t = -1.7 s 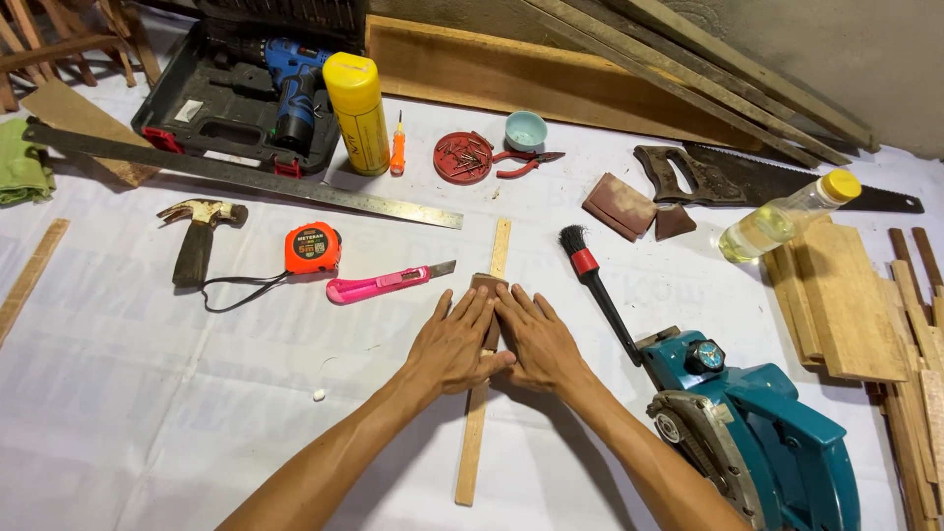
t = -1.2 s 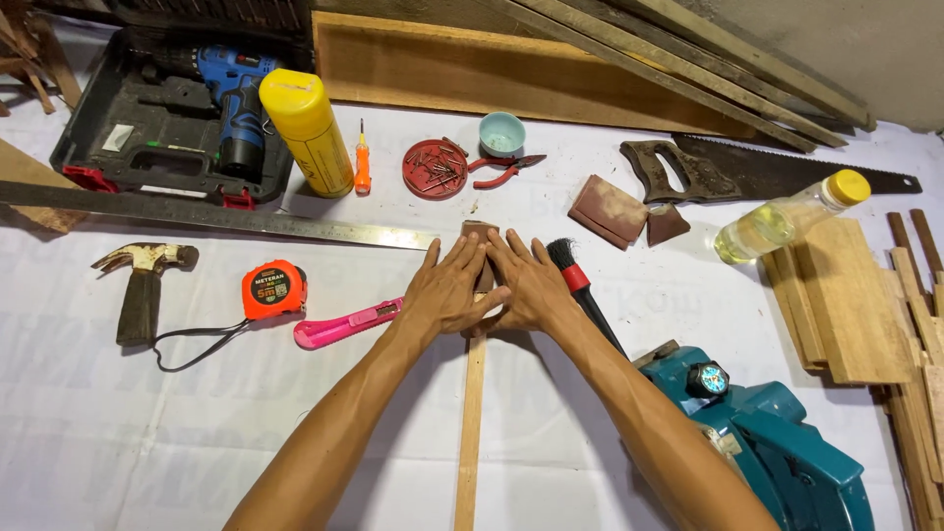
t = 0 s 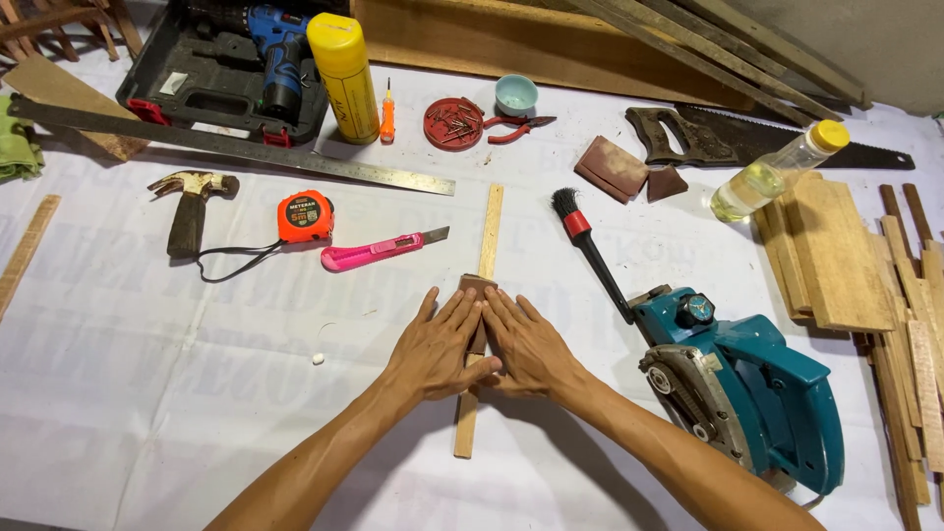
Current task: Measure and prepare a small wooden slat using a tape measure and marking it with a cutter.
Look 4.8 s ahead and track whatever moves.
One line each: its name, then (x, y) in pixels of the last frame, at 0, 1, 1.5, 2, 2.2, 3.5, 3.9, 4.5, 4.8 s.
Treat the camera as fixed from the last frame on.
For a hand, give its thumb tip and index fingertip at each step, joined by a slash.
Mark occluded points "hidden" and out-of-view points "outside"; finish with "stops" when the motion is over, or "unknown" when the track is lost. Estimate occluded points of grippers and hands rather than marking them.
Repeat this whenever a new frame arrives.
brown sandpaper block: (475, 308) (492, 213) (476, 312) (480, 313) (482, 278) (475, 332) (471, 365) (488, 244) (495, 191)
left hand: (503, 366)/(475, 300) (518, 244)/(492, 202) (499, 364)/(474, 301) (508, 367)/(479, 305) (511, 325)/(483, 268) (496, 391)/(477, 323) (493, 427)/(472, 355) (512, 289)/(489, 234) (519, 229)/(495, 182)
right hand: (475, 381)/(488, 300) (507, 263)/(501, 202) (493, 362)/(487, 299) (493, 369)/(494, 305) (486, 325)/(495, 269) (478, 372)/(487, 319) (471, 405)/(482, 351) (494, 283)/(499, 235) (499, 227)/(505, 186)

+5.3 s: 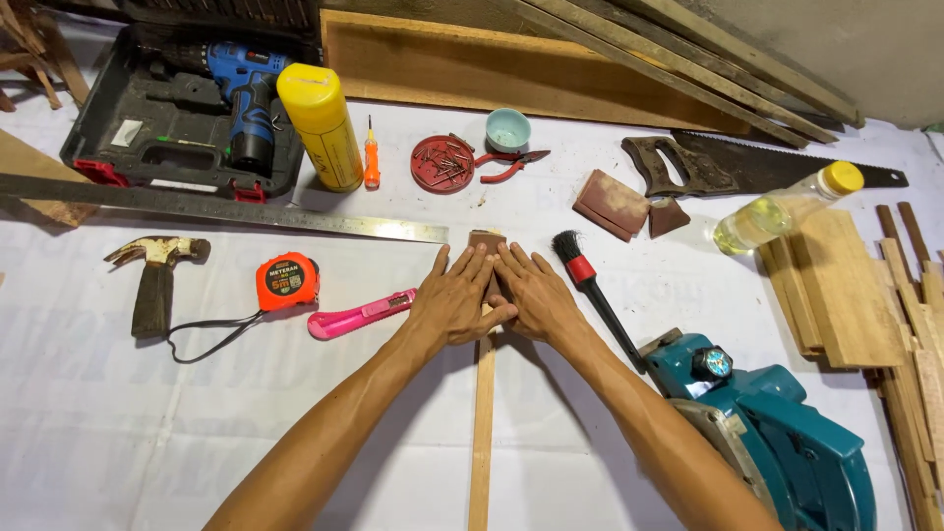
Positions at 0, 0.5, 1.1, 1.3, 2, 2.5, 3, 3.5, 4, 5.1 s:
long thin wooden slat: (484, 381) (484, 381) (484, 381) (484, 381) (484, 381) (484, 381) (480, 375) (492, 375) (500, 379) (450, 363)
brown sandpaper block: (488, 265) (478, 400) (477, 422) (480, 362) (489, 250) (484, 294) (485, 362) (526, 372) (564, 388) (576, 384)
left hand: (516, 313)/(487, 254) (510, 502)/(480, 406) (507, 523)/(477, 426) (508, 439)/(481, 359) (506, 289)/(489, 236) (505, 339)/(487, 284) (494, 395)/(492, 367) (529, 407)/(525, 388) (541, 415)/(517, 372) (414, 418)/(405, 396)
right hand: (493, 302)/(497, 256) (486, 457)/(490, 402) (486, 480)/(490, 419) (490, 411)/(494, 358) (497, 280)/(501, 237) (500, 331)/(496, 285) (501, 421)/(504, 365) (541, 448)/(545, 390) (577, 453)/(584, 396) (481, 387)/(457, 357)

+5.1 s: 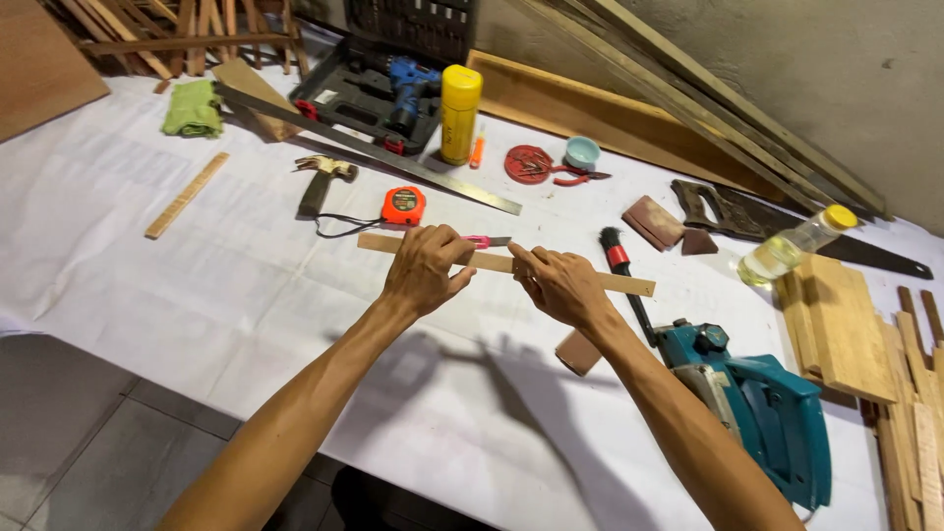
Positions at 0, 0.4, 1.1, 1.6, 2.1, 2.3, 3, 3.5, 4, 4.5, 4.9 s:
long thin wooden slat: (501, 264) (409, 227) (387, 218) (318, 228) (283, 237) (277, 240) (301, 212) (337, 253) (346, 257) stops
left hand: (471, 274)/(472, 251) (359, 205)/(344, 190) (339, 183)/(343, 189) (275, 185)/(284, 193) (256, 193)/(269, 197) (255, 197)/(268, 204) (285, 196)/(292, 194) (304, 250)/(307, 234) (316, 252)/(316, 242) (313, 247)/(309, 243) (310, 247)/(308, 244)
right hand: (521, 275)/(511, 245) (405, 232)/(407, 233) (352, 215)/(358, 205) (284, 220)/(293, 201) (266, 216)/(264, 173) (278, 216)/(262, 169) (334, 210)/(315, 179) (345, 280)/(352, 260) (343, 281)/(367, 268) (339, 286)/(370, 270) (334, 287)/(370, 264)

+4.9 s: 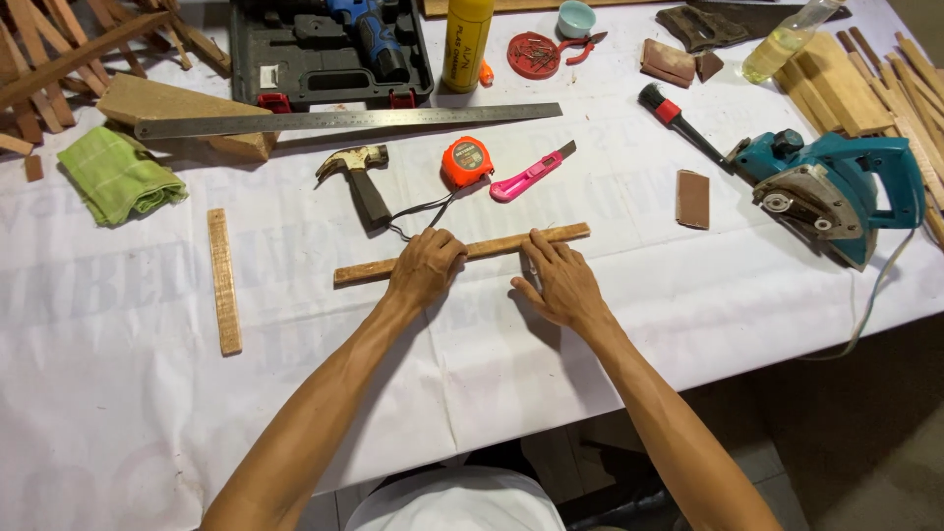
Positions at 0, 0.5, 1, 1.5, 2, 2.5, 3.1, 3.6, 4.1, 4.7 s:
long thin wooden slat: (465, 252) (448, 236) (469, 241) (472, 246) (472, 249) (468, 248) (486, 242) stops
brown sandpaper block: (692, 199) (692, 199) (692, 199) (692, 199) (692, 199) (692, 199) (692, 199) (673, 192) (622, 158) (483, 206)
left hand: (462, 259)/(460, 258) (437, 233)/(435, 236) (480, 243)/(467, 243) (478, 252)/(470, 244) (475, 263)/(470, 246) (506, 242)/(505, 226) (661, 192)/(655, 176) (693, 165)/(664, 157) (644, 162)/(639, 172) (496, 209)/(490, 204)
right hand: (514, 282)/(529, 240) (505, 269)/(512, 222) (529, 267)/(541, 223) (525, 268)/(538, 226) (526, 272)/(541, 231) (585, 266)/(591, 226) (689, 229)/(694, 164) (696, 217)/(700, 151) (653, 192)/(662, 131) (534, 223)/(514, 185)

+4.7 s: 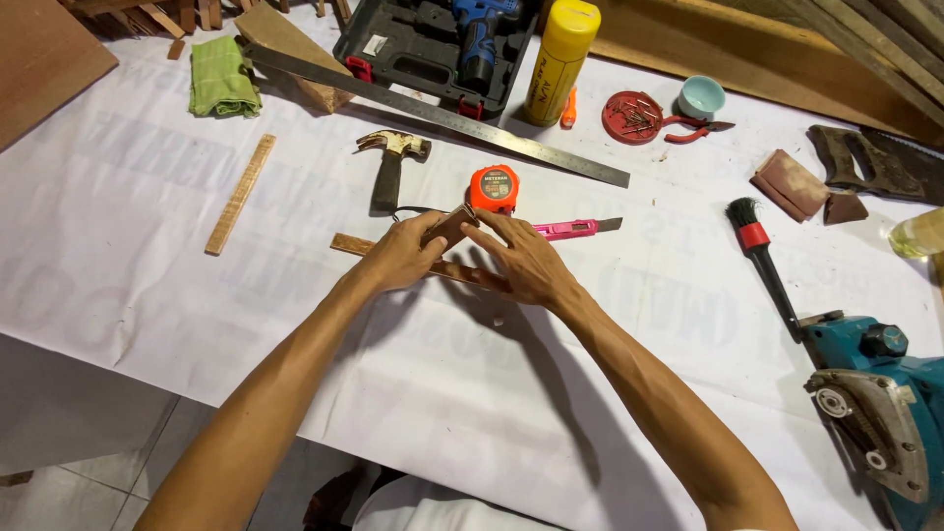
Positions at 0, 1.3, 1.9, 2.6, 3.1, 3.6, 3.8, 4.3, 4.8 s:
brown sandpaper block: (447, 232) (452, 261) (445, 258) (504, 270) (445, 256) (519, 268) (483, 261) (493, 261) (480, 263)
left hand: (443, 238)/(449, 233) (442, 286)/(464, 267) (428, 290)/(458, 263) (466, 310)/(515, 284) (404, 297)/(452, 266) (481, 313)/(533, 279) (439, 305)/(490, 271) (451, 306)/(502, 273) (432, 306)/(486, 272)
right hand: (480, 271)/(463, 223) (486, 289)/(488, 277) (510, 297)/(529, 287) (524, 302)/(546, 272) (525, 302)/(533, 285) (521, 307)/(553, 282) (525, 308)/(543, 288) (538, 313)/(582, 287) (541, 311)/(559, 292)

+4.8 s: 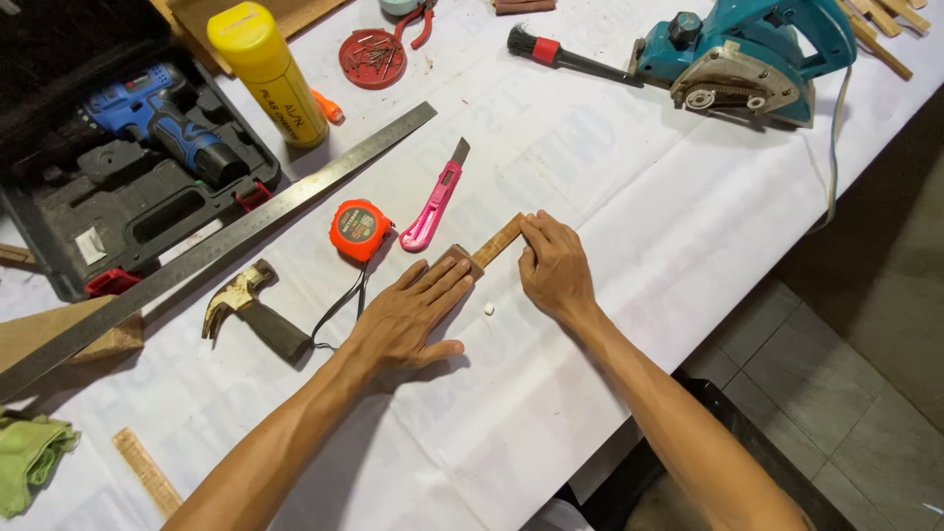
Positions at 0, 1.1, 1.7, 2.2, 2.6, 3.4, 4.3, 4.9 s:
long thin wooden slat: (440, 301) (373, 352) (418, 297) (438, 296) (423, 308) (424, 314) (436, 288) (420, 315)
brown sandpaper block: (447, 274) (432, 285) (479, 231) (443, 248) (411, 312) (411, 317) (482, 231) (385, 338)
left hand: (465, 348)/(465, 275) (456, 358)/(451, 284) (486, 266)/(501, 226) (458, 263)/(460, 229) (432, 393)/(427, 322) (441, 400)/(428, 324) (511, 302)/(499, 233) (419, 422)/(405, 342)
right hand: (530, 249)/(524, 221) (520, 254)/(516, 232) (531, 237)/(526, 222) (508, 263)/(499, 228) (508, 257)/(500, 235) (512, 264)/(505, 236) (518, 245)/(517, 199) (516, 256)/(510, 227)

